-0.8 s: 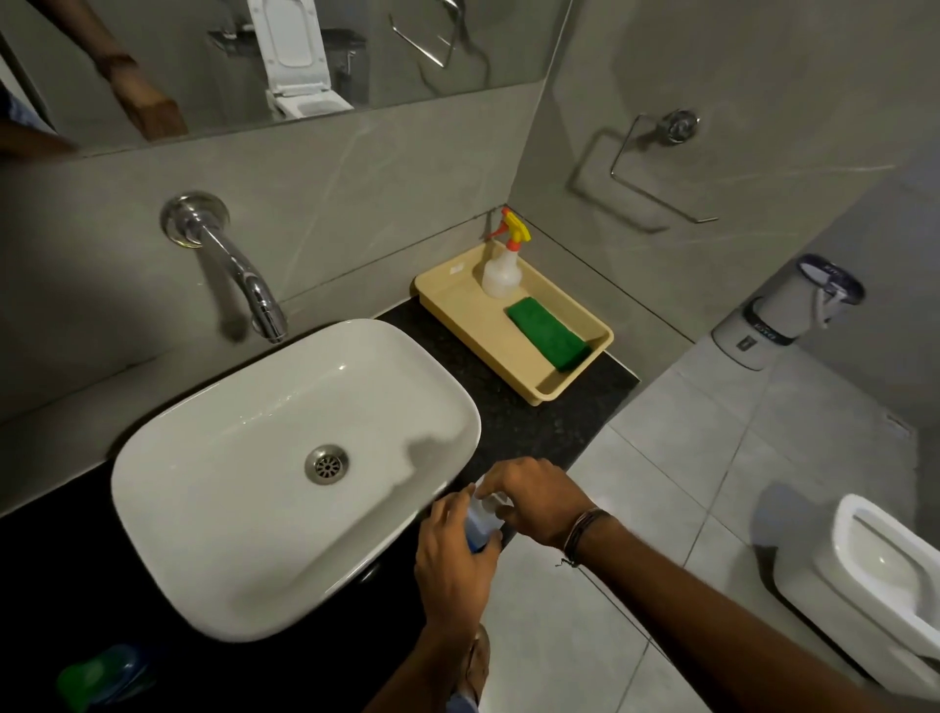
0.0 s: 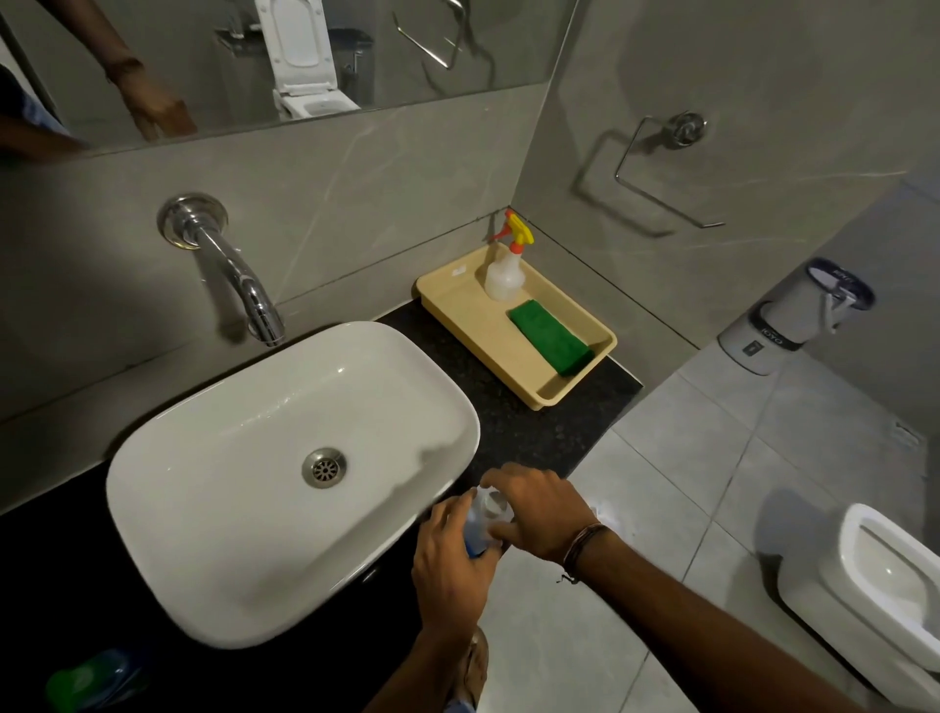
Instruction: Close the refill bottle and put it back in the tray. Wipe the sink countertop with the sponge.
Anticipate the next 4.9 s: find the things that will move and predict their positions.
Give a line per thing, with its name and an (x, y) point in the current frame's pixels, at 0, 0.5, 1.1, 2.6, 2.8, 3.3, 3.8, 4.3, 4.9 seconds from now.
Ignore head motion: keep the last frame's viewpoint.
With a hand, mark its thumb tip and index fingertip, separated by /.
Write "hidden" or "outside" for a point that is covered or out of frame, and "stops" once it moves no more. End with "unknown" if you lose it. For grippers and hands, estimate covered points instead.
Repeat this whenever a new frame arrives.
refill bottle of blue liquid with white cap: (485, 522) (485, 521) (531, 402) (460, 276) stops
green sponge: (551, 337) (551, 337) (551, 337) (551, 337) (549, 338) (548, 344) (544, 330) (528, 430) (513, 450)
left hand: (505, 552)/(471, 501) (505, 562)/(474, 505) (562, 422)/(530, 363) (513, 296)/(492, 270) (538, 327)/(522, 306) (538, 340)/(518, 326) (535, 379)/(512, 355) (500, 454)/(485, 415) (491, 444)/(484, 410)
right hand: (481, 518)/(483, 489) (506, 542)/(490, 502) (547, 413)/(544, 381) (511, 313)/(516, 292) (530, 338)/(535, 300) (536, 340)/(533, 308) (560, 335)/(560, 295) (547, 446)/(544, 404) (502, 449)/(505, 417)

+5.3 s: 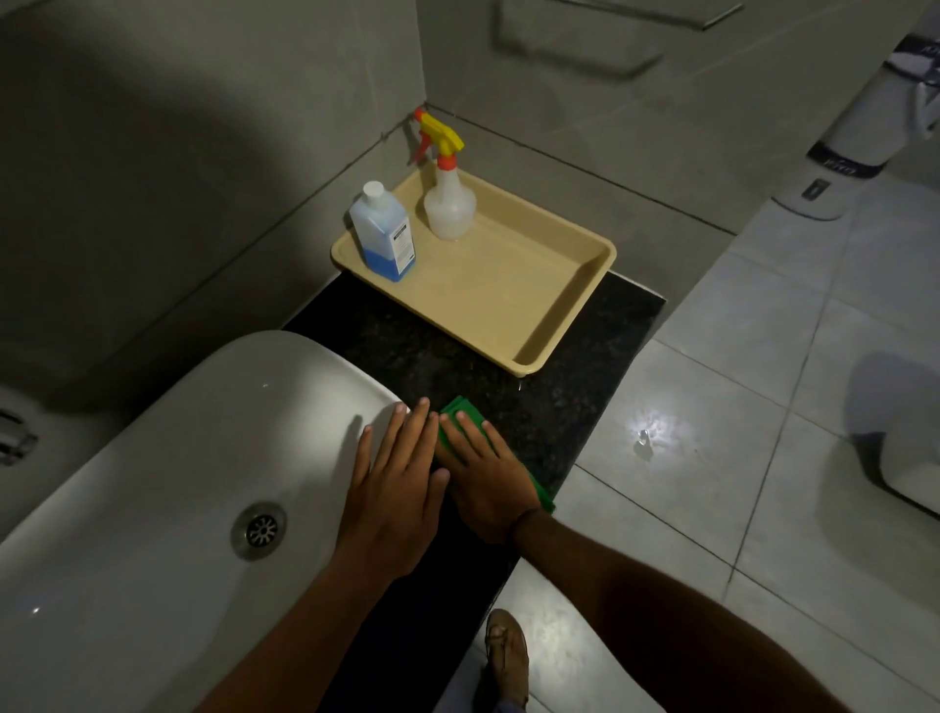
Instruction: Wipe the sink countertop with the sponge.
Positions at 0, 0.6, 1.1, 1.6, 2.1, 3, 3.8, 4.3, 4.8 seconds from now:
green sponge: (492, 454) (467, 542) (421, 624) (377, 712) outside (373, 704) (427, 589) (484, 455) (463, 431)
left hand: (443, 465)/(430, 414) (412, 564)/(408, 490) (341, 680)/(346, 593) outside/(314, 642) outside/(313, 644) outside/(313, 642) (369, 631)/(381, 550) (420, 552)/(421, 486) (434, 532)/(430, 471)
right hand: (445, 476)/(435, 431) (417, 555)/(414, 501) (379, 628)/(382, 566) outside/(333, 651) outside outside/(353, 667) (407, 625)/(398, 567) (437, 485)/(436, 432) (473, 450)/(459, 409)

